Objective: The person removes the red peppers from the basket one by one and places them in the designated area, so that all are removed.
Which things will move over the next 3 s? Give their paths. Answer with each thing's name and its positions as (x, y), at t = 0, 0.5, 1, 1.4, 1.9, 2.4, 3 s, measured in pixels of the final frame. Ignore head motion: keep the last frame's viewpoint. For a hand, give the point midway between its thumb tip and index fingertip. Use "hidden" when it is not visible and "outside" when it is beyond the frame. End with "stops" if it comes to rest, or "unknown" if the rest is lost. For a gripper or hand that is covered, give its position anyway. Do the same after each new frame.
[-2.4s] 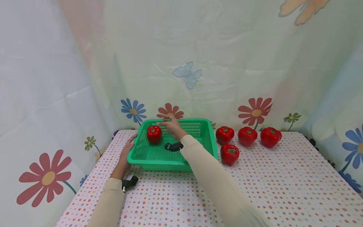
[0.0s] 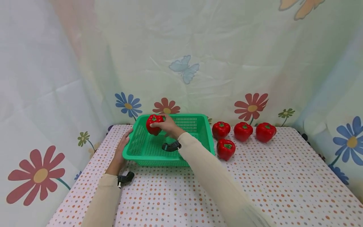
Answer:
red bell pepper: (155, 124) (159, 121) (172, 127) (191, 140) (220, 148) (248, 144) (249, 148)
right hand: (164, 120) (168, 116) (179, 123) (198, 135) (228, 145) (255, 140) (258, 144)

